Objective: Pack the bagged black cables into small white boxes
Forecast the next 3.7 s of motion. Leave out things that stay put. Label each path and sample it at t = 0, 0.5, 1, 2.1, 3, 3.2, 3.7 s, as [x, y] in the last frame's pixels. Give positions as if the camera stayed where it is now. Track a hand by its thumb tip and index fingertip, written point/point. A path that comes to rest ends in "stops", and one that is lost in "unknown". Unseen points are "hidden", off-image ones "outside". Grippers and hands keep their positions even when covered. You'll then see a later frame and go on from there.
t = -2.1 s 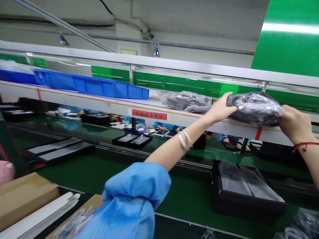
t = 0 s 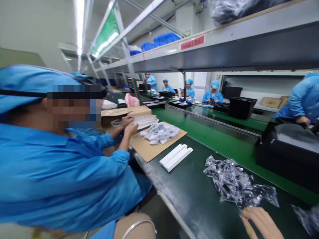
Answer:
small white box: [179, 159] [179, 159] [178, 163] [220, 196] [219, 195] [225, 198] [232, 196]
bagged black cable: hidden hidden hidden hidden [223, 197] [228, 201] [232, 199]

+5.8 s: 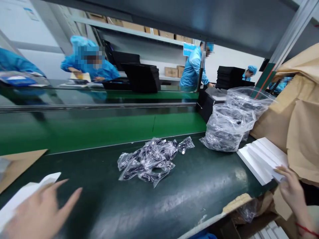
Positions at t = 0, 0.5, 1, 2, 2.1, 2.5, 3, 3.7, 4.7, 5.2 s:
small white box: [22, 198] hidden hidden [143, 183] [150, 180] [156, 177] [155, 175] [153, 175] [154, 187] [152, 187]
bagged black cable: hidden hidden hidden [180, 154] [178, 153] [176, 165] [171, 170] [152, 174] hidden hidden
right hand: [276, 177]/[278, 173] [273, 170]/[271, 166] [216, 161]/[218, 153] [175, 160]/[180, 141] [167, 164]/[182, 134] [168, 173]/[171, 166] [167, 174]/[168, 178] [162, 178]/[154, 174] [165, 185]/[154, 187] [156, 191]/[146, 182]

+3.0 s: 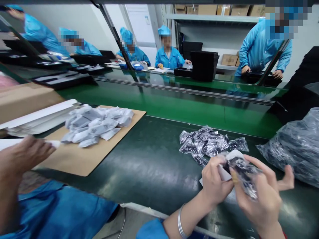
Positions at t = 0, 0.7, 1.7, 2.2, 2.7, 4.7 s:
small white box: [222, 169] [221, 169] [227, 184] [226, 183] [223, 183] outside
small white box: hidden [126, 152] [126, 152] [126, 152] [126, 152] [152, 153]
bagged black cable: [244, 175] [222, 168] hidden hidden hidden hidden
left hand: [235, 173]/[225, 162] [231, 171]/[218, 161] [235, 187]/[221, 172] [239, 190]/[223, 173] [233, 183]/[220, 173] [159, 152]/[137, 150]
right hand: [237, 176]/[240, 182] [233, 178]/[226, 170] [240, 189]/[228, 185] [233, 191]/[226, 177] [228, 187]/[223, 175] outside

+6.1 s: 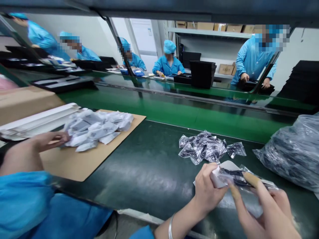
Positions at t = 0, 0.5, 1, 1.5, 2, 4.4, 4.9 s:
small white box: [219, 177] [220, 177] [220, 176] [216, 176] [215, 173] outside hidden
bagged black cable: [242, 179] [228, 177] hidden hidden hidden hidden hidden
left hand: [228, 179]/[220, 168] [228, 179]/[218, 166] [229, 179]/[219, 170] [226, 180]/[216, 172] [223, 176]/[211, 164] unknown
right hand: [237, 179]/[249, 166] [224, 182]/[229, 175] [238, 181]/[241, 169] [225, 183]/[218, 172] [225, 179]/[221, 175] outside [237, 151]/[234, 152]

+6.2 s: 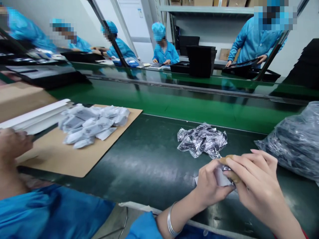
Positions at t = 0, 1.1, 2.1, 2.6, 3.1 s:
small white box: [219, 177] [224, 176] [231, 189] outside hidden
left hand: [235, 184]/[220, 164] [240, 181]/[228, 170] [236, 195]/[241, 178] [242, 203]/[258, 207] [227, 191]/[243, 189]
right hand: [233, 170]/[223, 166] [261, 174]/[250, 159] [242, 185]/[237, 171] outside unknown

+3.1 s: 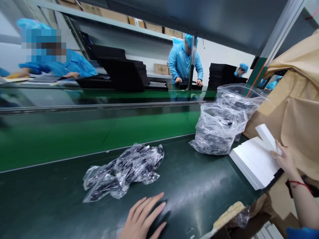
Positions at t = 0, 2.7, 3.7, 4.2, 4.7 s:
large plastic bag of cables: [217, 130] [216, 135] [215, 137] stops
left hand: [157, 218]/[167, 206] [203, 114]/[202, 113] [214, 123]/[214, 120] [212, 142]/[211, 116] [207, 138]/[212, 123]

